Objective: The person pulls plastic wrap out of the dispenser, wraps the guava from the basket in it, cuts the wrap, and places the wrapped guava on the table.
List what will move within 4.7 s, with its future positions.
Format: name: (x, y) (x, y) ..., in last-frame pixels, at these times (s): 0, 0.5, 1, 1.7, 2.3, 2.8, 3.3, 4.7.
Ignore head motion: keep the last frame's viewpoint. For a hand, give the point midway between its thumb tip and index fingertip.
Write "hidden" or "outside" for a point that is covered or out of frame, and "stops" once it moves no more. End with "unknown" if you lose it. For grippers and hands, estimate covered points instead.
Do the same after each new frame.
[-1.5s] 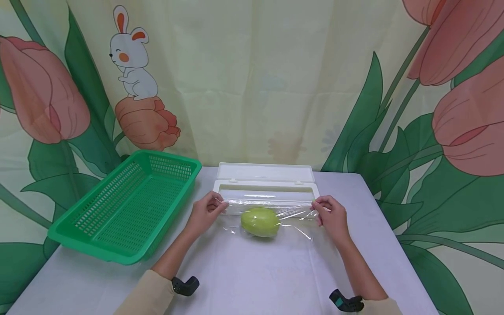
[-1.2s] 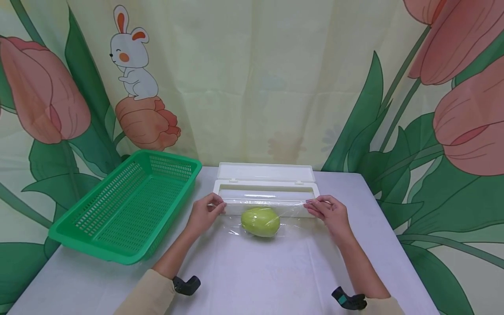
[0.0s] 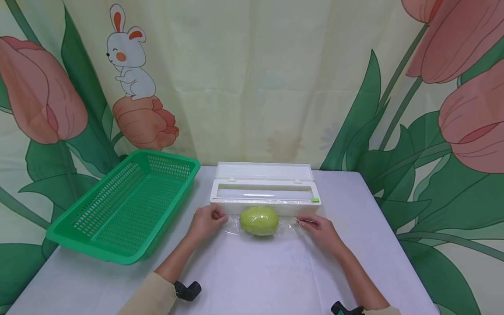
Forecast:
green guava: (259, 220) (256, 231) (258, 231) (260, 226) (260, 221) (260, 221) (261, 220) (262, 203)
clear plastic wrap sheet: (262, 220) (261, 228) (260, 230) (261, 225) (261, 221) (261, 221) (262, 220) (263, 204)
left hand: (226, 220) (222, 218) (239, 240) (250, 229) (252, 225) (253, 223) (253, 221) (259, 207)
right hand: (301, 222) (308, 219) (283, 239) (275, 229) (272, 226) (271, 225) (271, 221) (271, 203)

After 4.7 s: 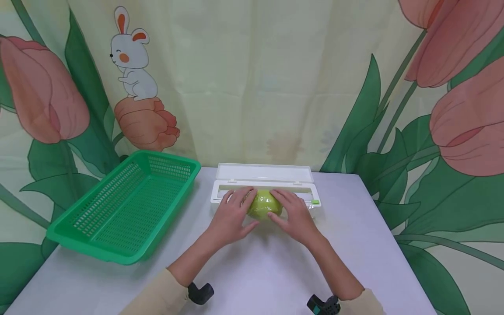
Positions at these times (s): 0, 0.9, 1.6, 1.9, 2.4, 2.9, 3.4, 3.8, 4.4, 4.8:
green guava: (263, 204) (265, 194) (264, 192) (263, 192) (265, 186) (266, 182) (266, 179) (266, 178) (266, 173) (266, 170)
clear plastic wrap sheet: (264, 205) (265, 196) (264, 193) (263, 194) (265, 189) (266, 184) (266, 182) (266, 181) (266, 177) (266, 175)
left hand: (260, 208) (263, 197) (259, 192) (258, 194) (258, 188) (259, 183) (257, 179) (258, 178) (257, 174) (257, 171)
right hand: (271, 203) (268, 197) (274, 192) (274, 193) (275, 187) (277, 182) (277, 179) (280, 180) (281, 174) (281, 171)

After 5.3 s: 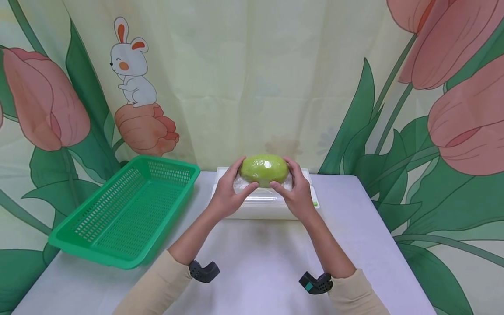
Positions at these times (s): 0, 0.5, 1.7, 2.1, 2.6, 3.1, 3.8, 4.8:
green guava: (264, 170) (265, 168) (273, 163) (266, 168) (259, 178) (250, 177) (253, 177) (261, 179)
clear plastic wrap sheet: (264, 175) (265, 174) (272, 169) (266, 173) (261, 181) (255, 181) (256, 182) (260, 183)
right hand: (279, 170) (280, 168) (282, 162) (277, 167) (270, 176) (282, 182) (283, 175) (271, 174)

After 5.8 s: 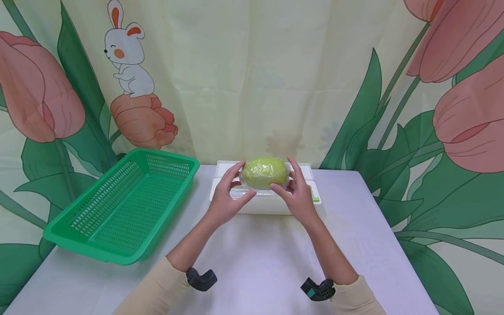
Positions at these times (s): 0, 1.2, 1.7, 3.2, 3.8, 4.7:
right hand: (281, 171) (278, 182) (278, 182) (277, 174) (280, 168) (283, 164)

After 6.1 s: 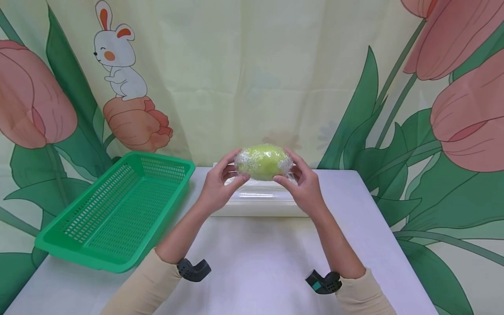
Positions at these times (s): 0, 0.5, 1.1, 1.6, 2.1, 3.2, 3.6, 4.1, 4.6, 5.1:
green guava: (263, 162) (264, 159) (265, 155) (266, 153) (267, 156) (263, 168) (263, 172) (264, 177) stops
clear plastic wrap sheet: (263, 166) (264, 163) (265, 160) (266, 158) (267, 161) (263, 174) (264, 176) (265, 180) stops
left hand: (247, 163) (247, 160) (247, 158) (246, 156) (248, 158) (255, 169) (254, 170) (259, 179) stops
right hand: (282, 164) (284, 161) (285, 158) (287, 156) (288, 156) (279, 171) (279, 173) (279, 173) (276, 181) (275, 182)

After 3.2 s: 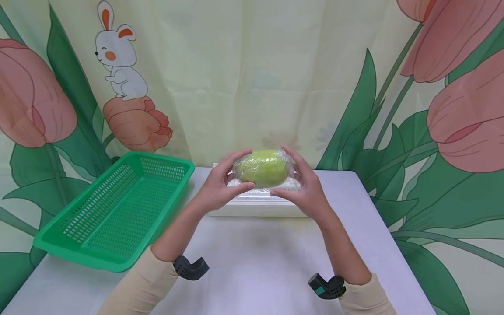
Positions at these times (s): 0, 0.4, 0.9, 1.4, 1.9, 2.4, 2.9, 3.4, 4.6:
green guava: (263, 168) (263, 172) (264, 177) (263, 178) stops
clear plastic wrap sheet: (264, 173) (264, 175) (265, 179) (264, 181) (263, 183) stops
left hand: (255, 168) (255, 169) (259, 178) (257, 177) (257, 180) (258, 181) (256, 181) (257, 182) (242, 177)
right hand: (279, 171) (279, 172) (279, 173) (276, 180) stops

